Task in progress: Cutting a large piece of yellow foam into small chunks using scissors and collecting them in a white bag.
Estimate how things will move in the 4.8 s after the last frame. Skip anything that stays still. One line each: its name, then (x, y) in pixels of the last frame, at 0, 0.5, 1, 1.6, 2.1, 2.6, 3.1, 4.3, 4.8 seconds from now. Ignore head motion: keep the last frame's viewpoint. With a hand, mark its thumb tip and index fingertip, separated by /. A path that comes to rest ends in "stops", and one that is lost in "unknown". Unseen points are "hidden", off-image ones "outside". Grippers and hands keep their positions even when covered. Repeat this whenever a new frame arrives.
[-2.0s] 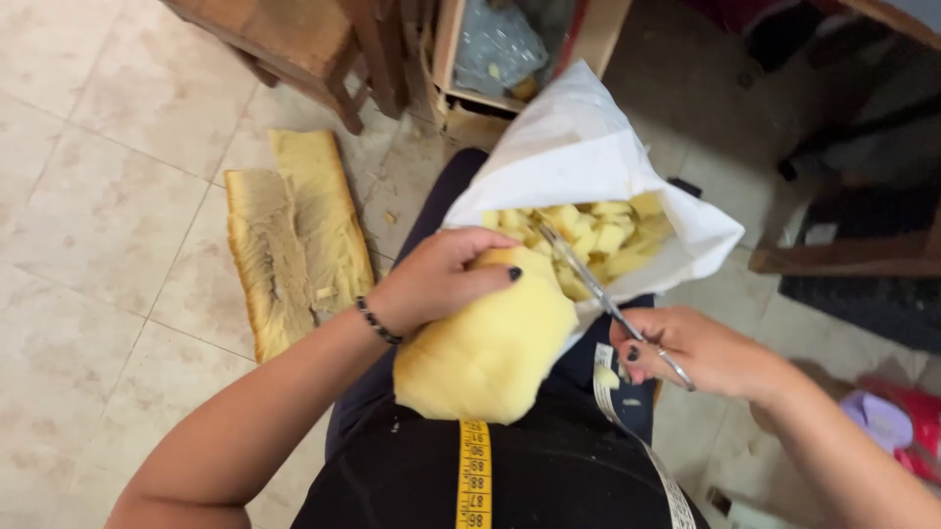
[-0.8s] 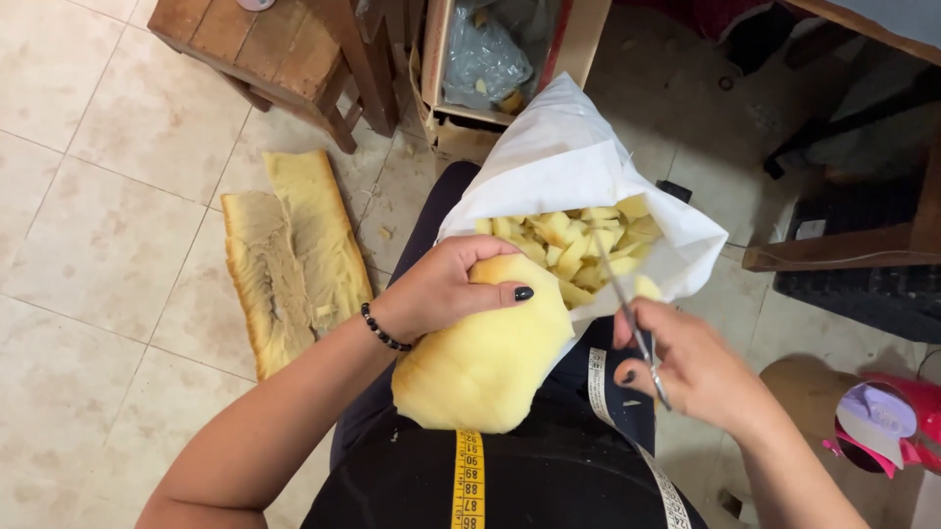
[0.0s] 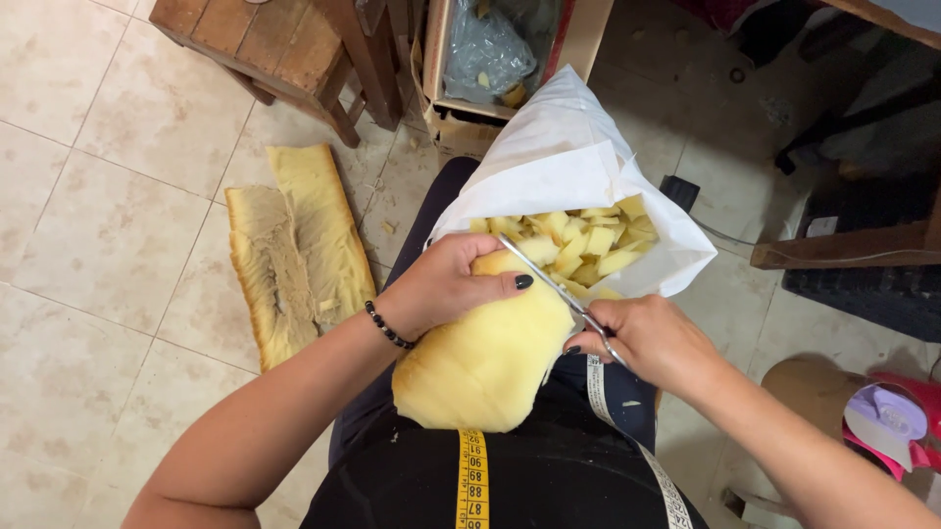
large yellow foam piece: (482, 348) (477, 363) (498, 360) (503, 308) (458, 307) (448, 288) (434, 316) (438, 271) (644, 206)
metal scissors: (570, 301) (621, 230) (633, 281) (596, 267) (654, 365) (708, 333) (600, 228) (622, 232) (731, 355)
small yellow foam chunk: hidden hidden hidden hidden (601, 368) (634, 339) hidden hidden hidden
left hand: (527, 283)/(522, 271) (528, 302)/(518, 299) (537, 341)/(570, 293) (540, 192)/(578, 229) (486, 195)/(526, 237) (462, 169)/(502, 223) (480, 213)/(501, 266) (453, 160)/(477, 176) (409, 257)/(399, 228)
right hand: (570, 339)/(604, 349) (625, 280)/(625, 288) (646, 313)/(650, 325) (555, 322)/(558, 285) (619, 377)/(625, 350) (631, 353)/(632, 332) (561, 276)/(561, 261) (589, 303)/(580, 253) (616, 304)/(640, 310)

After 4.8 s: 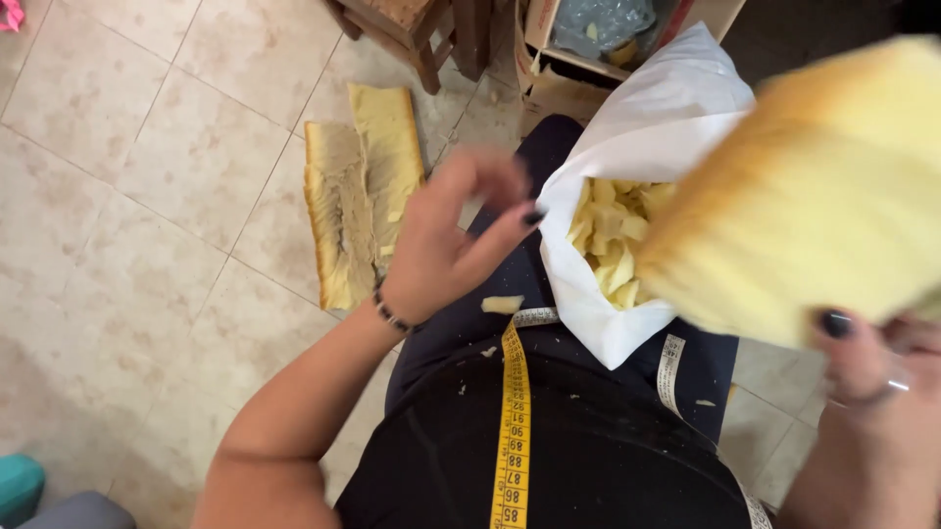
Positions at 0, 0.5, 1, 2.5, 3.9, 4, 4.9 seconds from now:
large yellow foam piece: (801, 198) (827, 227) (851, 254) outside outside outside (627, 288)
metal scissors: (879, 385) (933, 362) outside outside outside outside (702, 275)
small yellow foam sliver: (501, 304) (554, 287) hidden hidden hidden hidden hidden
left hand: (532, 216)/(526, 183) (546, 294)/(555, 279) (687, 259)/(714, 219) (682, 236)/(674, 237) (629, 260)/(656, 251) (622, 286)/(640, 279) (603, 352)/(631, 238)

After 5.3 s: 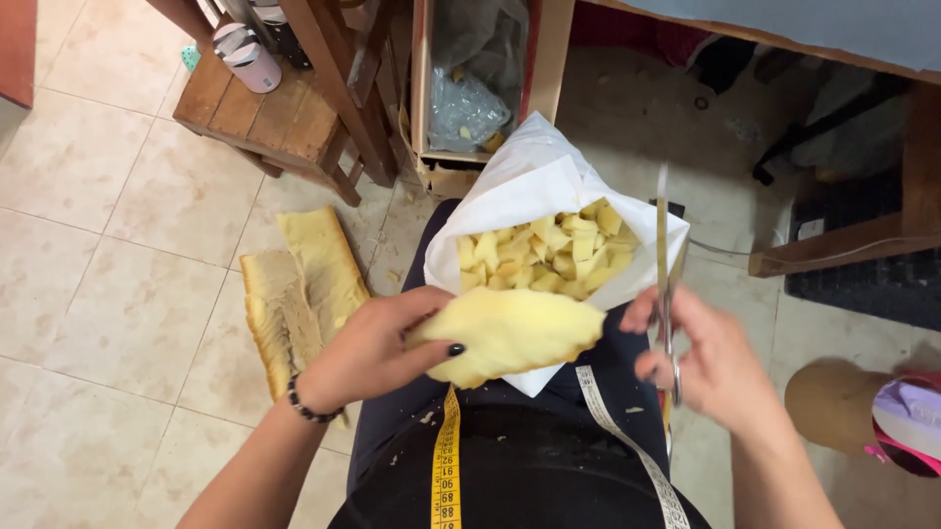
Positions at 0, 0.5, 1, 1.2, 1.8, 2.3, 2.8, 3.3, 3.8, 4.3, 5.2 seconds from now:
large yellow foam piece: (507, 334) (501, 319) (482, 344) (483, 341) (483, 351) (496, 344) (484, 343) (483, 351) (461, 339) (564, 324) (688, 295)
metal scissors: (666, 294) (584, 334) (577, 354) (572, 349) (578, 346) (584, 339) (581, 326) (569, 325) (620, 310) (643, 284) (812, 294)
left hand: (455, 342)/(461, 315) (456, 331)/(472, 294) (509, 327)/(521, 282) (509, 328)/(522, 278) (529, 301)/(538, 285) (533, 292)/(530, 274) (520, 286)/(520, 276) (529, 293)/(530, 292) (530, 261)/(535, 252) (539, 220)/(553, 228) (515, 280)/(510, 289)
right hand: (622, 357)/(625, 319) (564, 388)/(599, 367) (564, 393)/(600, 376) (558, 379)/(597, 372) (573, 378)/(611, 374) (584, 371)/(579, 391) (577, 360)/(596, 393) (564, 352)/(586, 388) (650, 313)/(613, 374) (600, 321)/(627, 339) (734, 329)/(722, 299)

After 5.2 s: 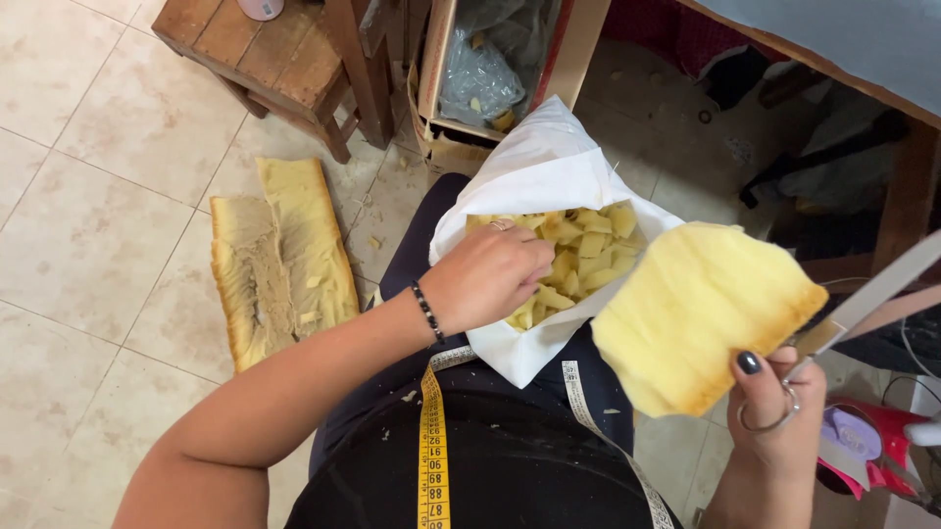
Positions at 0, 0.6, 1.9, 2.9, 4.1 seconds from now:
large yellow foam piece: (706, 316) (684, 316) (678, 301) (478, 339) (492, 320)
metal scissors: (826, 332) (803, 327) (788, 328) (563, 333) (577, 335)
left hand: (523, 274)/(519, 283) (508, 283)/(518, 286) (526, 288)/(542, 265) (517, 316)/(520, 294) (503, 302)/(500, 258)
right hand: (742, 356)/(733, 323) (718, 357)/(719, 356) (695, 348)/(694, 345) (547, 375)/(579, 367) (562, 364)/(577, 382)

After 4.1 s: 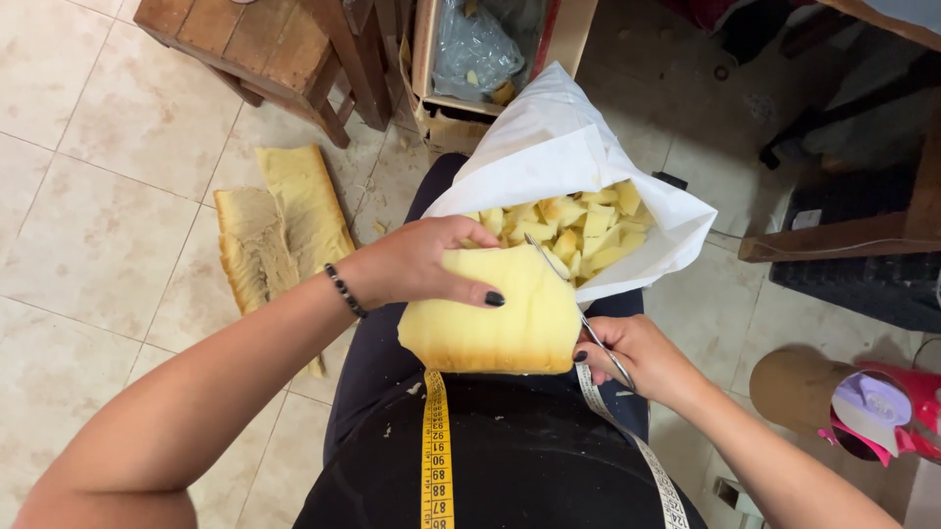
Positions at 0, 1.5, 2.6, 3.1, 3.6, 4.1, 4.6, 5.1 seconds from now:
metal scissors: (584, 320) (590, 298) hidden hidden (601, 278) (602, 315) (582, 308) (591, 303)
left hand: (500, 295)/(497, 245) (493, 287)/(498, 257) (504, 311)/(493, 251) (514, 312)/(504, 263) (505, 293)/(507, 262) (513, 284)/(518, 236) (514, 274)/(516, 233) (514, 274)/(529, 238)
right hand: (568, 351)/(585, 368) (603, 341)/(621, 356) unknown

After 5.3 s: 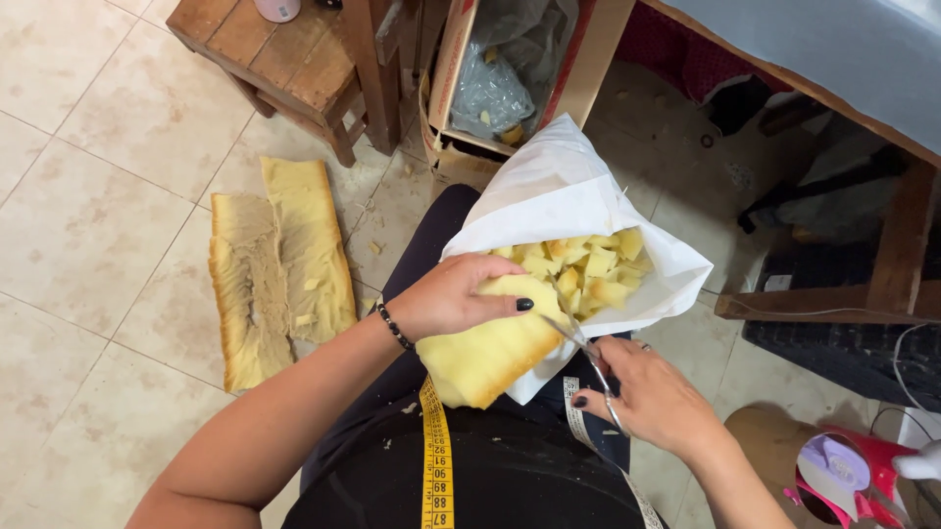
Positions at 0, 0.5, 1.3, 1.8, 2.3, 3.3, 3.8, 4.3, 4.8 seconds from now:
metal scissors: (585, 348) (573, 333) (574, 340) (584, 335) (572, 330) (583, 354) (575, 338) (583, 342) (573, 329)
left hand: (525, 305)/(529, 286) (538, 306)/(536, 296) (540, 316)/(543, 301) (514, 310)/(521, 282) (532, 327)/(540, 307) (537, 325)/(537, 297) (543, 314)/(537, 294) (524, 321)/(528, 291) (528, 293)/(533, 284)
right hand: (574, 390)/(604, 378) (558, 369)/(587, 377) (557, 372)/(589, 374) (578, 366)/(588, 376) (567, 379)/(608, 362) (568, 398)/(597, 380) (562, 373)/(591, 390) (576, 389)/(599, 374) (568, 365)/(606, 366)

